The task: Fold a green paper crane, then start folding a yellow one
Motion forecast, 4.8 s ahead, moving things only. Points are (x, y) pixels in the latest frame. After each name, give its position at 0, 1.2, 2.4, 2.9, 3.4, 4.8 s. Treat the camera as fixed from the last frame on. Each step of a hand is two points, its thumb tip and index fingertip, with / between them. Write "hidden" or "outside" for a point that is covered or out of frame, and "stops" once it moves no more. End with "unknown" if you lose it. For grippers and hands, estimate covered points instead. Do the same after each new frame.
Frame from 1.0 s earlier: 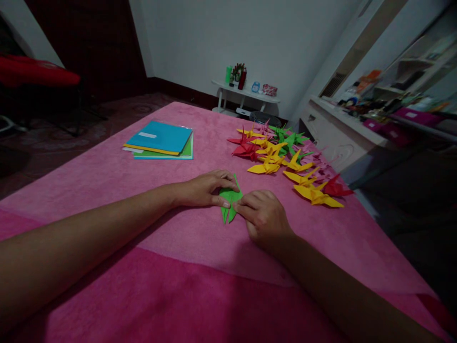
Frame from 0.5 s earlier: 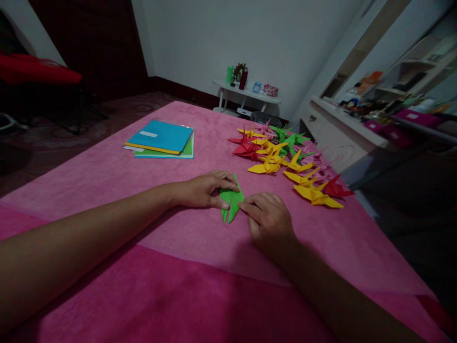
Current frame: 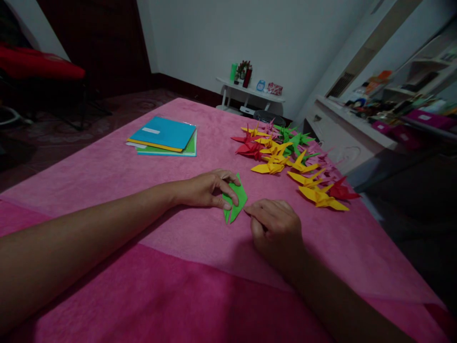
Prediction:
green origami paper being folded: (236, 200) (236, 199) (235, 198) (230, 199) (233, 203) (244, 212)
left hand: (230, 211)/(239, 206) (231, 211)/(240, 206) (229, 205)/(240, 176) (228, 181)/(228, 170) (231, 196)/(234, 170) (237, 224)/(238, 224)
right hand: (256, 215)/(244, 213) (249, 220)/(237, 217) (265, 207)/(252, 199) (239, 183)/(239, 176) (237, 187)/(239, 185) (249, 226)/(246, 223)

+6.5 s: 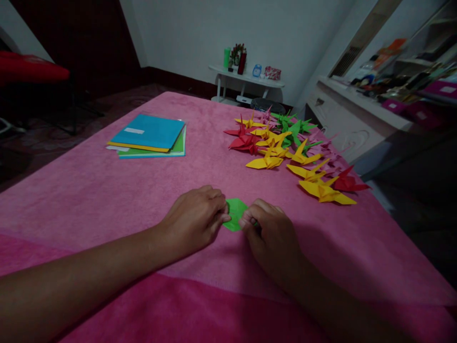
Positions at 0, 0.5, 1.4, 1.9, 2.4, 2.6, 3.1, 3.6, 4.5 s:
green origami paper being folded: (236, 214) (234, 214) (234, 214) (234, 179) (228, 202) (230, 205) (226, 206) stops
left hand: (228, 216)/(222, 219) (227, 215)/(218, 217) (219, 216)/(212, 216) (213, 174)/(211, 164) (231, 196)/(224, 203) (232, 200)/(223, 206) (221, 200)/(218, 200) (220, 198)/(225, 204) (220, 214)/(223, 218)
right hand: (247, 219)/(247, 230) (248, 220)/(248, 227) (246, 221)/(250, 209) (235, 183)/(236, 189) (229, 183)/(234, 183) (240, 184)/(242, 190) (247, 197)/(246, 203) (243, 202)/(223, 206) (235, 214)/(229, 216)

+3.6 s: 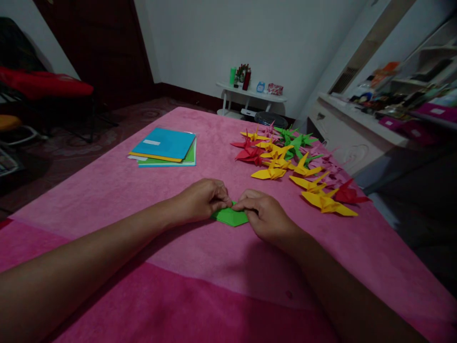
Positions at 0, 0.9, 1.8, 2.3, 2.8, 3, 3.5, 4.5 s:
left hand: (228, 206)/(232, 212) (228, 220)/(230, 224) (229, 219)/(224, 224) (228, 219)/(222, 225) (225, 220)/(219, 222) (222, 220)/(218, 218) (217, 218)/(226, 202) (221, 231)/(235, 229)
right hand: (248, 210)/(230, 213) (241, 221)/(236, 223) (239, 217)/(237, 221) (241, 217)/(240, 222) (243, 219)/(244, 223) (245, 219)/(246, 217) (251, 219)/(247, 205) (246, 227)/(242, 222)

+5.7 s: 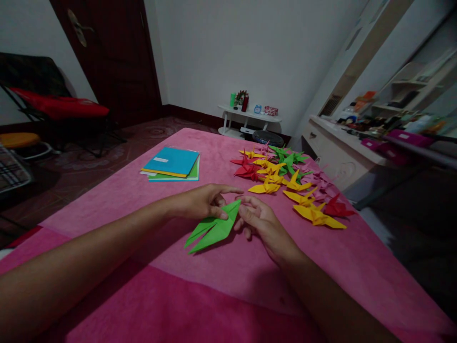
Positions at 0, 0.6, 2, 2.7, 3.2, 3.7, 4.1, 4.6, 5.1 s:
green origami paper being folded: (216, 227) (240, 218) (231, 217) stops
left hand: (231, 220)/(243, 193) (231, 220)/(237, 223) (227, 216)/(222, 221) (228, 220)/(222, 224) (228, 220)/(222, 224) (227, 222)/(222, 226) (225, 222)/(221, 226) (221, 222)/(220, 225) (219, 223)/(220, 219)
right hand: (238, 207)/(235, 202) (251, 215)/(251, 213) (237, 216)/(239, 222) (237, 218)/(242, 224) (241, 221)/(242, 225) (241, 222)/(245, 225) (242, 222)/(246, 225) (244, 223)/(247, 225) (247, 224)/(246, 214)

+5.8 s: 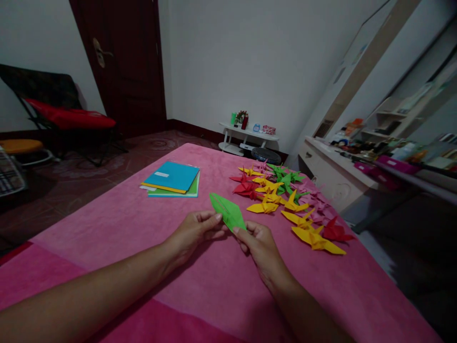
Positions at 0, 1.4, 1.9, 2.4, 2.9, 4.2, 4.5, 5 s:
green origami paper being folded: (228, 213) (224, 255) stops
left hand: (226, 215)/(229, 220) (216, 252)/(225, 252) (217, 253)/(220, 257) (217, 253)/(215, 254) (216, 250)/(213, 255) (213, 254)/(210, 257) (212, 254)/(211, 258) (212, 255)/(208, 254)
right hand: (234, 227)/(237, 237) (237, 247)/(226, 252) (228, 257)/(223, 254) (227, 250)/(229, 257) (229, 253)/(235, 260) (233, 259)/(236, 263) stops

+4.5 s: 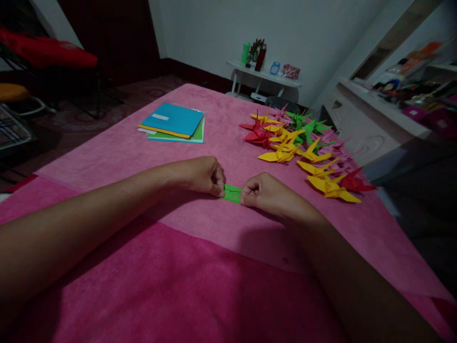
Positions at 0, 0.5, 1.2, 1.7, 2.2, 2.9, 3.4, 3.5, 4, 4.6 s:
green origami paper being folded: (233, 194) (232, 194) (233, 192) (235, 180) (240, 172) (242, 176) (238, 180) (239, 184) (239, 187) (242, 193)
left hand: (221, 195)/(220, 198) (222, 196)/(217, 195) (218, 197)/(216, 188) (227, 181)/(225, 178) (243, 162)/(241, 166) (250, 170)/(246, 180) (250, 177)/(239, 184) (250, 181)/(236, 186) (251, 186)/(236, 189) (253, 191)/(239, 193)
right hand: (244, 201)/(246, 205) (245, 201)/(246, 203) (243, 201)/(241, 186) (242, 195)/(246, 196) (245, 170)/(244, 177) (246, 170)/(248, 178) (248, 168)/(251, 177) (249, 168)/(252, 175) (246, 169)/(248, 178) (251, 165)/(251, 181)

